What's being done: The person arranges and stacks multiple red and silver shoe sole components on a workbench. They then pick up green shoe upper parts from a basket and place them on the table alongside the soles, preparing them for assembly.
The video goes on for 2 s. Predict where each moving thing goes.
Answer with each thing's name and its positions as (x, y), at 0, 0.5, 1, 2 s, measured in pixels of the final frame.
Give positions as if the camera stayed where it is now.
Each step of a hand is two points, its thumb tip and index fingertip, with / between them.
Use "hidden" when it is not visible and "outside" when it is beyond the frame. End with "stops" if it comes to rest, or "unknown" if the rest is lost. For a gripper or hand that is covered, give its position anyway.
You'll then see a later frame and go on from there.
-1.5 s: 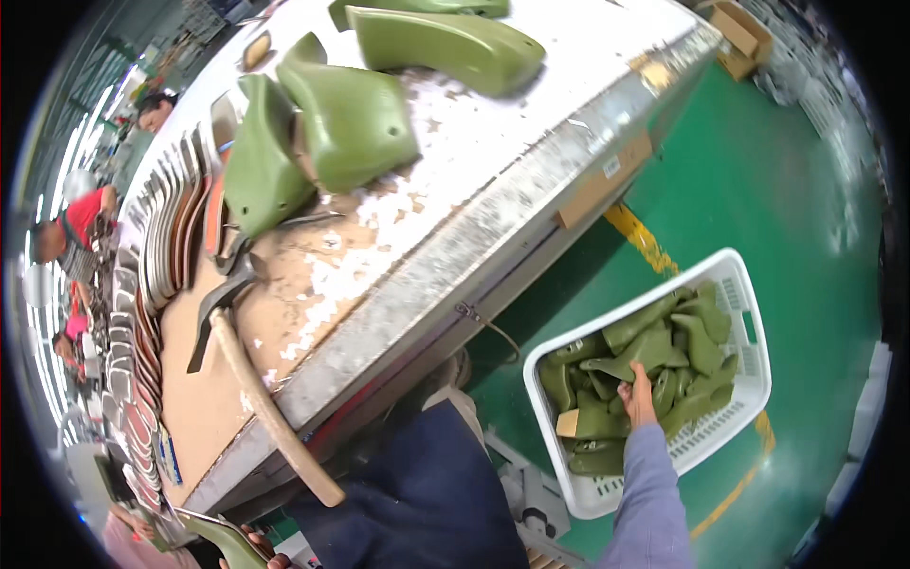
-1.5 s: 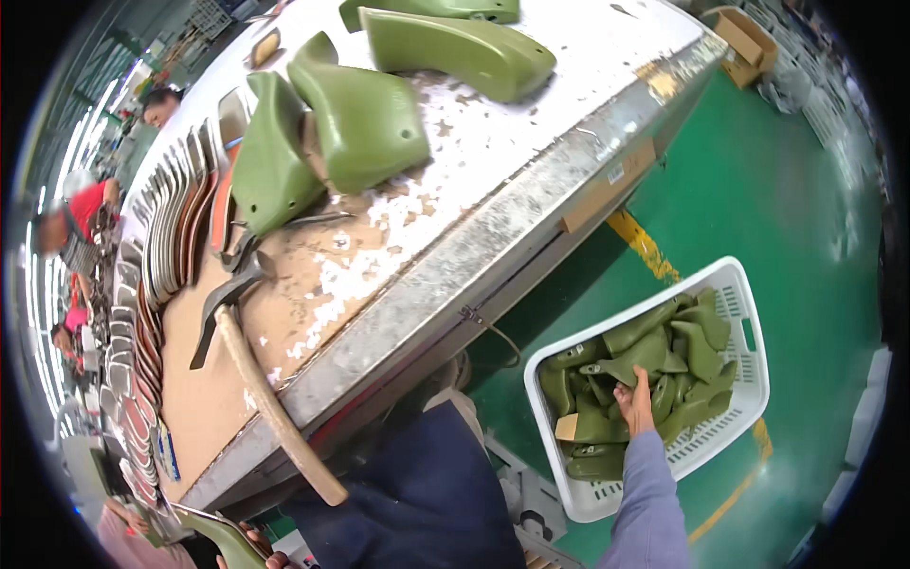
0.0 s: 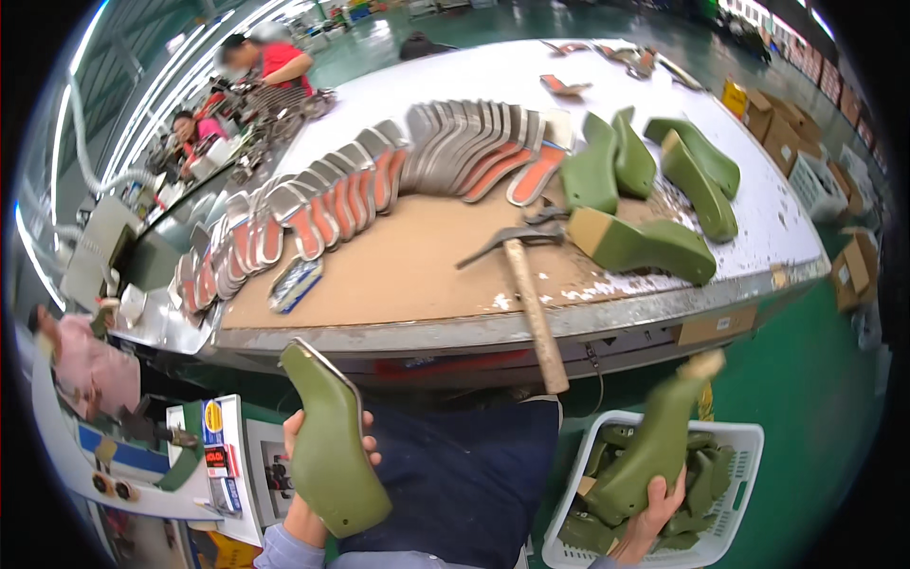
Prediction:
green shoe last with attached insole: (333, 441) (263, 417) (236, 359) (253, 368)
green shoe last: (651, 444) (388, 249) stops
left hand: (297, 410)/(350, 400) (238, 401)/(270, 371) (199, 365)/(204, 345) (306, 280)/(307, 274)
right hand: (660, 476)/(670, 447) (316, 434)/(332, 363) (287, 365)/(252, 329) (293, 368)/(264, 340)

